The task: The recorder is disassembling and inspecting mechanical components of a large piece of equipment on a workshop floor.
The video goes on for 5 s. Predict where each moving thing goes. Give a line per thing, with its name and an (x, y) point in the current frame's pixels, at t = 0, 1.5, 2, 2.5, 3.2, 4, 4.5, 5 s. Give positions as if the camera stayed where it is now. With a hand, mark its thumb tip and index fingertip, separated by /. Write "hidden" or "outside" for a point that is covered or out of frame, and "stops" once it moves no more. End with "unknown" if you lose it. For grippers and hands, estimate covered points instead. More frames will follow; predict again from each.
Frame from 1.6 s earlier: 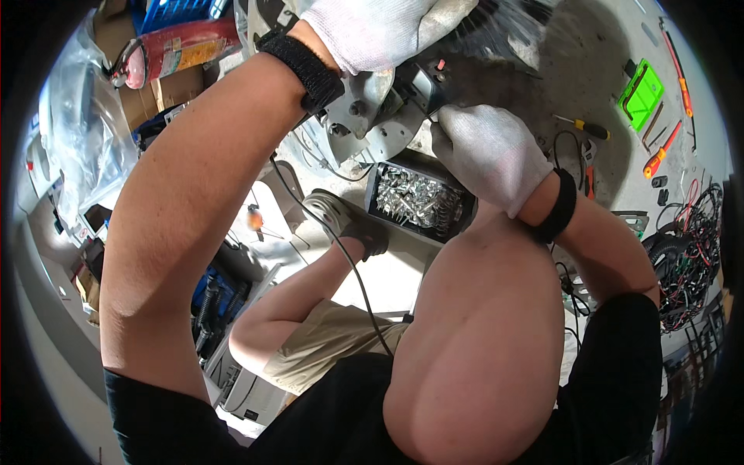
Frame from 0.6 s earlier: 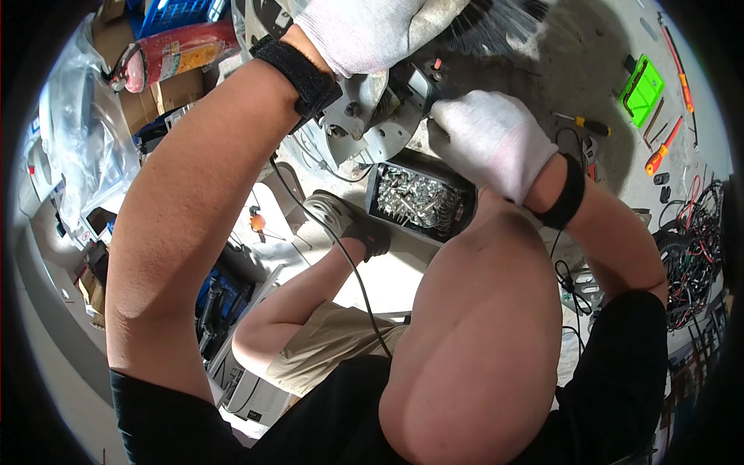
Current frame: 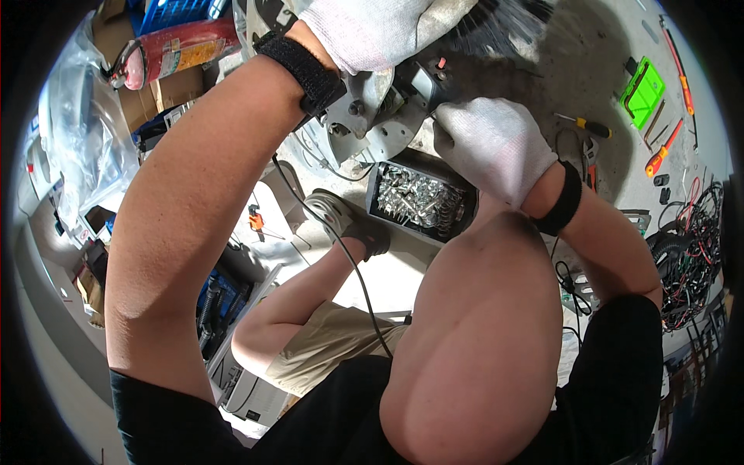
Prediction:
right hand: (441, 134)/(454, 134) (463, 81)/(459, 89) (444, 129)/(452, 128) (447, 138)/(456, 130) (449, 136)/(461, 132) (453, 141)/(451, 127) (440, 131)/(446, 129) (447, 110)/(466, 105)

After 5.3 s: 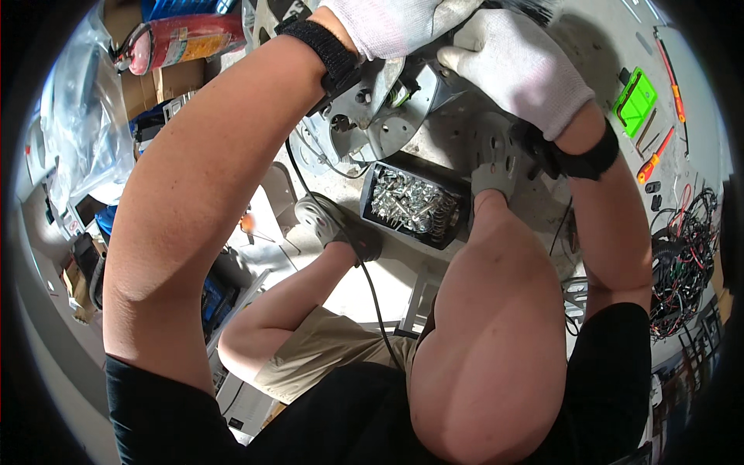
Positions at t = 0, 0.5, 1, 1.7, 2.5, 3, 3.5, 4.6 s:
thin dark hex key: (435, 67) (433, 63) hidden hidden (420, 91) (423, 97) hidden (433, 89)
right hand: (455, 54)/(457, 51) (439, 29)/(427, 22) (479, 62)/(473, 59) (431, 73)/(413, 83) (431, 114)/(415, 76) (430, 118)/(410, 85) (477, 59)/(471, 56) (452, 101)/(461, 101)

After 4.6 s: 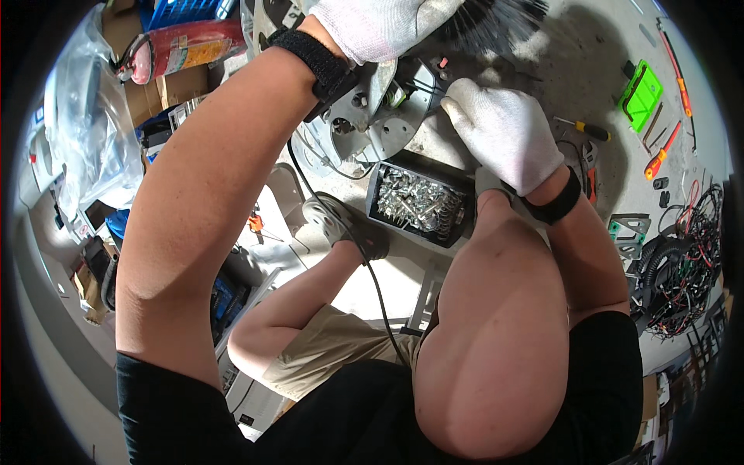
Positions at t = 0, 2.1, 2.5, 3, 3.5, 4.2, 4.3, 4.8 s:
thin dark hex key: (430, 91) (425, 73) (425, 75) (423, 61) (426, 75) (423, 72) (421, 71) (414, 68)
right hand: (450, 102)/(459, 102) (442, 78)/(445, 74) (447, 84)/(446, 74) (455, 63)/(436, 56) (447, 88)/(453, 83) (446, 82)/(455, 80) (445, 83)/(450, 78) (441, 80)/(441, 70)

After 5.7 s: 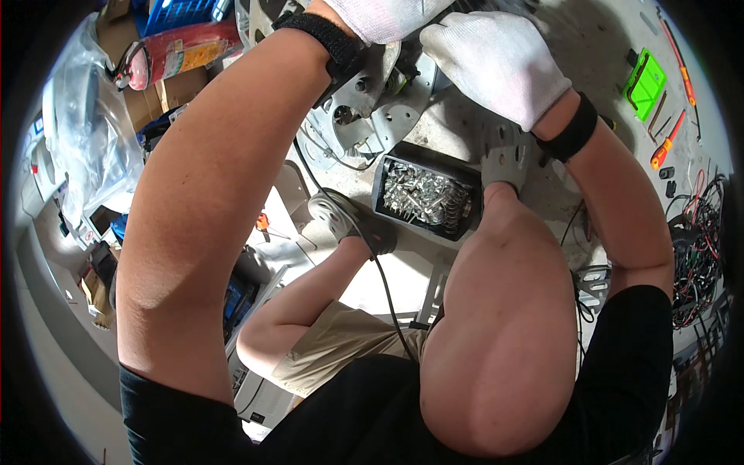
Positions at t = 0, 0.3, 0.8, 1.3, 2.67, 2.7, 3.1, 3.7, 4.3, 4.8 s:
thin dark hex key: (418, 49) (421, 54) (426, 64) (422, 45) (418, 91) (418, 92) (419, 90) (431, 70) (429, 46) (446, 89)
right hand: (441, 53)/(437, 45) (444, 38)/(454, 40) (449, 73)/(450, 69) (445, 44)/(441, 37) (438, 113)/(439, 109) (438, 113)/(439, 108) (438, 112)/(444, 109) (460, 77)/(458, 73) (461, 46)/(455, 39) (468, 115)/(466, 107)

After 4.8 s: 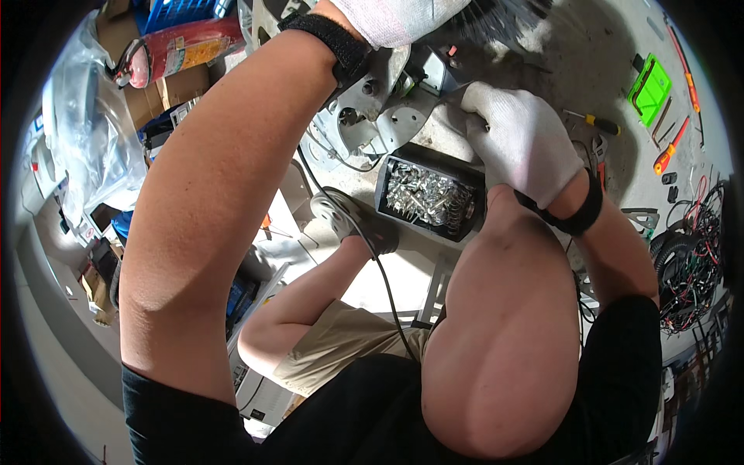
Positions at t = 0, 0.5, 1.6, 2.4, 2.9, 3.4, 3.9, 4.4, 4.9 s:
thin dark hex key: (453, 93) (443, 78) (434, 76) (441, 78) (436, 84) (430, 85) (434, 81) (416, 86) (420, 103)
right hand: (475, 119)/(473, 112) (470, 103)/(473, 94) (449, 111)/(457, 97) (471, 109)/(467, 94) (454, 113)/(467, 108) (446, 115)/(460, 111) (470, 117)/(458, 96) (446, 123)/(442, 103) (428, 129)/(434, 123)

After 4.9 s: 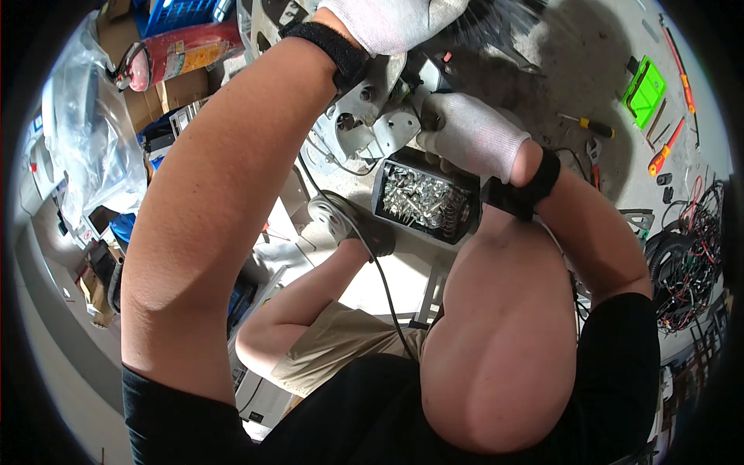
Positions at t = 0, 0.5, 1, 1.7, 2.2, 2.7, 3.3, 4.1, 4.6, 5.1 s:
thin dark hex key: (415, 109) (415, 104) (415, 103) (415, 104) (418, 100) (433, 97) (436, 58) hidden hidden hidden
right hand: (423, 134)/(429, 128) (420, 130)/(424, 133) (423, 125)/(428, 126) (422, 129)/(427, 134) (428, 127)/(434, 129) (451, 112)/(460, 107) (460, 54)/(462, 52) (447, 74)/(436, 62) (449, 75)/(426, 61) (452, 68)/(423, 57)

